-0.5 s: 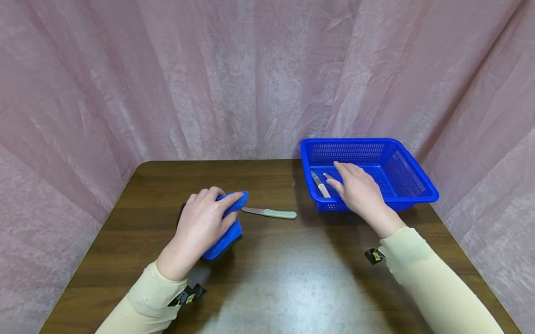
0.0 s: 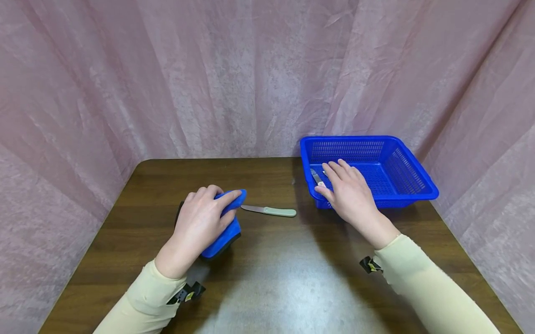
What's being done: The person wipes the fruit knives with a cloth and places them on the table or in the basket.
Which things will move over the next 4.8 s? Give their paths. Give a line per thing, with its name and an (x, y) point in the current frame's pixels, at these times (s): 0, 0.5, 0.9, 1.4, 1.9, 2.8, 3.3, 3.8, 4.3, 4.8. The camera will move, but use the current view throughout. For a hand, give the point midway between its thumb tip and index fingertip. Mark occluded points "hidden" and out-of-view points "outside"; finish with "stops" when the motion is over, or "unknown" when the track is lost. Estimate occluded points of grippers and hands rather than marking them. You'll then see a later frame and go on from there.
fruit knife with pale green handle: (268, 211) (268, 211) (268, 211) (268, 211) (268, 211) (269, 211) (270, 211) (270, 211) (270, 207) (270, 197)
right hand: (317, 176) (299, 184) (285, 191) (272, 204) (269, 209) (275, 215) (275, 215) (275, 214) (277, 210) (277, 202)

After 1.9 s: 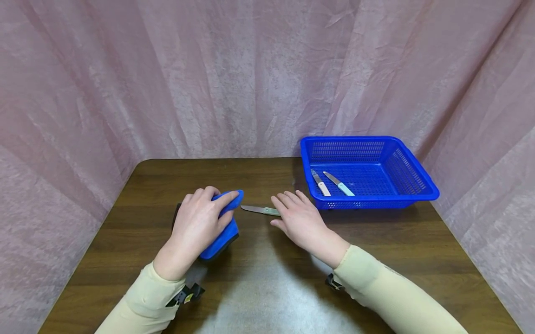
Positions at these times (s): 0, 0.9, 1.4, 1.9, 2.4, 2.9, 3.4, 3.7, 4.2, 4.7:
blue cloth: (217, 225) (220, 228) (223, 231) (225, 231) (224, 230) (225, 225) (231, 218) (233, 215) (239, 212) (244, 212)
fruit knife with pale green handle: (267, 211) (269, 211) (270, 211) (270, 211) (271, 208) (270, 197) (274, 187) stops
left hand: (234, 200) (236, 203) (239, 206) (240, 206) (240, 205) (240, 199) (245, 191) (246, 188) (252, 186) (258, 186)
right hand: (270, 209) (275, 215) (275, 215) (275, 214) (277, 210) (278, 202) (280, 192) stops

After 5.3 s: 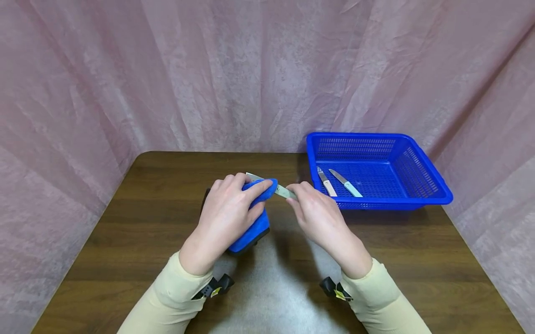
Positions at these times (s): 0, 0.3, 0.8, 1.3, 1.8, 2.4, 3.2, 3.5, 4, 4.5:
blue cloth: (249, 216) (247, 216) (246, 215) (243, 213) (240, 211) (235, 209) (233, 207) (232, 206) (229, 205) (225, 204)
left hand: (264, 190) (263, 189) (262, 188) (259, 187) (256, 185) (251, 182) (248, 180) (246, 180) (243, 178) (237, 177)

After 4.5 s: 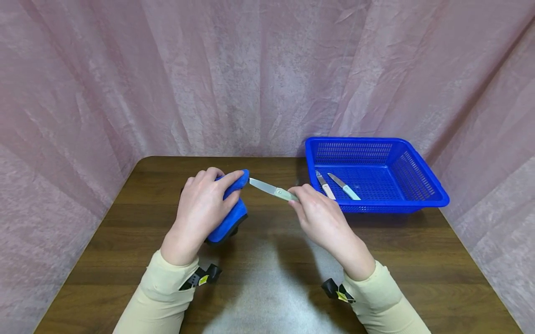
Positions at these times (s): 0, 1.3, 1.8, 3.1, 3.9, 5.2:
blue cloth: (226, 207) (248, 222) (249, 224) (238, 216) (233, 212) (230, 209)
left hand: (238, 180) (264, 196) (266, 197) (254, 189) (248, 186) (243, 182)

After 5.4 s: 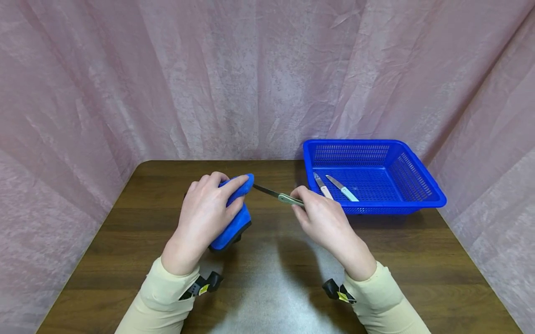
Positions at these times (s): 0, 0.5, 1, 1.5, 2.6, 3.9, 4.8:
blue cloth: (230, 212) (232, 214) (233, 215) (234, 215) (249, 227) (241, 223) (236, 219)
left hand: (242, 185) (245, 186) (247, 187) (249, 189) (266, 201) (257, 196) (252, 192)

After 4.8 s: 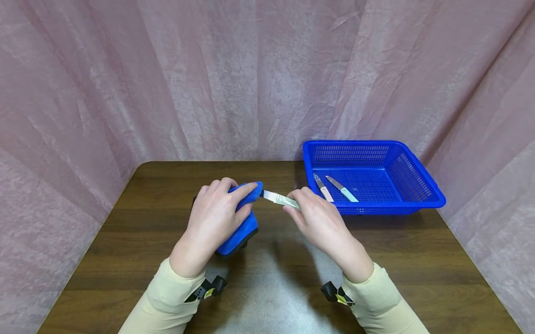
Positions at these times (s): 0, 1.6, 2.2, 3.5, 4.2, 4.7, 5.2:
blue cloth: (237, 220) (233, 216) (232, 216) (250, 227) (245, 222) (241, 221) (238, 219)
left hand: (252, 193) (247, 189) (246, 188) (266, 200) (259, 197) (256, 194) (254, 192)

